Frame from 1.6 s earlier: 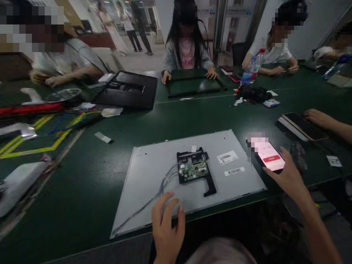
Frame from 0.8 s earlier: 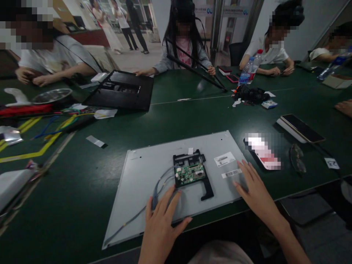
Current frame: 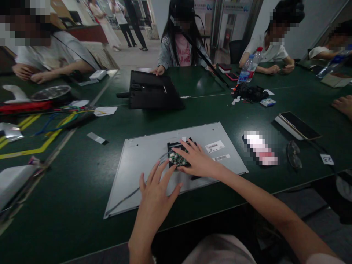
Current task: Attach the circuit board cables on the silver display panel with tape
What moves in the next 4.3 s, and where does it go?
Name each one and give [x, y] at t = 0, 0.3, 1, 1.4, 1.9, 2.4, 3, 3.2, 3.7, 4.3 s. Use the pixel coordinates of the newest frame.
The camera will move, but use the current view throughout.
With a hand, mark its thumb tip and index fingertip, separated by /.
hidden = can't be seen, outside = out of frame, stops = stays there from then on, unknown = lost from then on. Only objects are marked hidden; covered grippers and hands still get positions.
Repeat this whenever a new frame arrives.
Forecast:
left hand: [175, 182]/[176, 167] [173, 164]/[176, 152] [176, 156]/[174, 141] [161, 153]/[163, 147] [161, 167]/[166, 157] [161, 167]/[166, 157] [162, 163]/[166, 156] [157, 156]/[161, 152] [107, 145]/[99, 137] [100, 147]/[101, 145]
right hand: [180, 169]/[173, 150] [178, 169]/[174, 153] [179, 167]/[176, 156] [186, 153]/[181, 152] [196, 153]/[191, 142] [184, 143]/[182, 139] [183, 139]/[179, 140] [184, 141]/[180, 140] [185, 148]/[180, 147] [186, 146]/[180, 142]

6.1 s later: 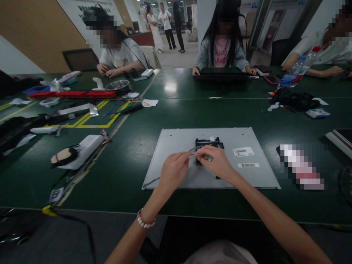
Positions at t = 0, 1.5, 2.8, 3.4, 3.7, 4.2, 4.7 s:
silver display panel: [210, 157] [210, 157] [200, 161] [174, 153] [160, 147] [156, 146] [156, 146]
green circuit board in black bracket with cables: [210, 152] [210, 152] [210, 152] [210, 152] [210, 152] [155, 143] [154, 137]
long strip of pale tape: [193, 154] [187, 170] [122, 143] stops
left hand: [187, 159]/[192, 155] [187, 163]/[187, 155] [163, 163]/[160, 155] [162, 164]/[161, 156] [161, 164]/[160, 155] [165, 162]/[163, 151] [164, 145]/[163, 136]
right hand: [200, 157]/[192, 157] [189, 195]/[189, 170] [240, 190]/[237, 170] [209, 182]/[207, 162] [192, 175]/[192, 156] [182, 172]/[180, 155] [183, 172]/[180, 155]

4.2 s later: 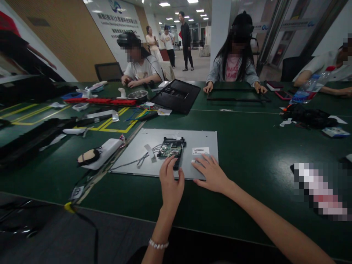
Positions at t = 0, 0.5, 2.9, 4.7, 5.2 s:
silver display panel: [171, 153] [171, 153] [171, 153] [183, 161] [208, 166]
green circuit board in black bracket with cables: [171, 150] [169, 143] stops
left hand: [180, 169]/[178, 158] [178, 152]/[177, 143] [149, 123]/[148, 123] unknown
right hand: [194, 181]/[192, 164] [195, 181]/[193, 164] [195, 181]/[193, 164] [241, 153]/[236, 144] [273, 158]/[265, 150]

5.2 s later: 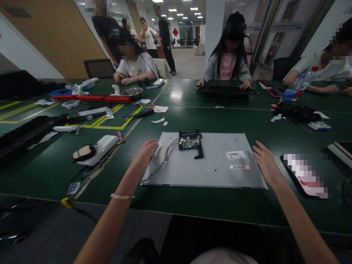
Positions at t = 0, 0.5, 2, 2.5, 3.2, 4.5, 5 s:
silver display panel: [204, 158] [220, 160] [226, 159] stops
green circuit board in black bracket with cables: [190, 142] [190, 142] [211, 147] [218, 153] [221, 154] stops
smartphone with lit screen: [304, 175] [304, 175] [304, 175] [304, 175] [304, 175] [299, 166] [298, 164]
left hand: [158, 143]/[158, 141] [179, 149]/[176, 141] [205, 154]/[207, 132] [210, 162]/[213, 138] [214, 167]/[216, 140] stops
right hand: [263, 149]/[257, 142] [261, 155]/[266, 144] [232, 150]/[231, 139] [228, 154]/[227, 138] unknown

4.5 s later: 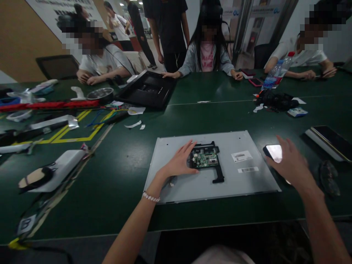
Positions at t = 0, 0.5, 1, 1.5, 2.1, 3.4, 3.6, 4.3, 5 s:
small piece of white tape: [142, 127] [142, 127] [142, 127] [142, 127] [142, 127] [208, 137] [211, 141] stops
left hand: [198, 173]/[197, 142] [198, 173]/[197, 142] [198, 173]/[197, 143] [200, 173]/[200, 143] [157, 134]/[159, 126] [206, 141]/[206, 142] [208, 144]/[208, 146] [209, 147]/[209, 147] [205, 144]/[209, 138]
right hand: [263, 155]/[275, 136] [272, 157]/[286, 140] [254, 149]/[262, 131] [216, 168]/[212, 142] [217, 166]/[214, 142] stops

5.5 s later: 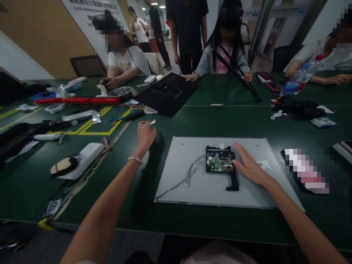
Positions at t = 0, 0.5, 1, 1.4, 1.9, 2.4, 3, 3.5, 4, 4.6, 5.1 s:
long strip of pale tape: [151, 122] [149, 123] [161, 136] [191, 167] [192, 171] stops
left hand: [154, 127]/[151, 121] [147, 126]/[146, 123] [158, 131]/[155, 132] [188, 161]/[184, 159] [190, 168]/[190, 167] [190, 167]/[193, 163] [190, 166]/[192, 163] [191, 166]/[194, 167] [191, 166]/[196, 165] [197, 174]/[196, 165] [188, 168]/[188, 158]
right hand: [234, 162]/[234, 143] [234, 161]/[233, 144] [236, 160]/[236, 142] [212, 179]/[204, 159] [200, 197]/[192, 181] [201, 196]/[193, 182] [201, 196]/[193, 183] [200, 199]/[195, 187] [199, 195]/[194, 185] [204, 194]/[198, 184] [270, 176]/[272, 162]

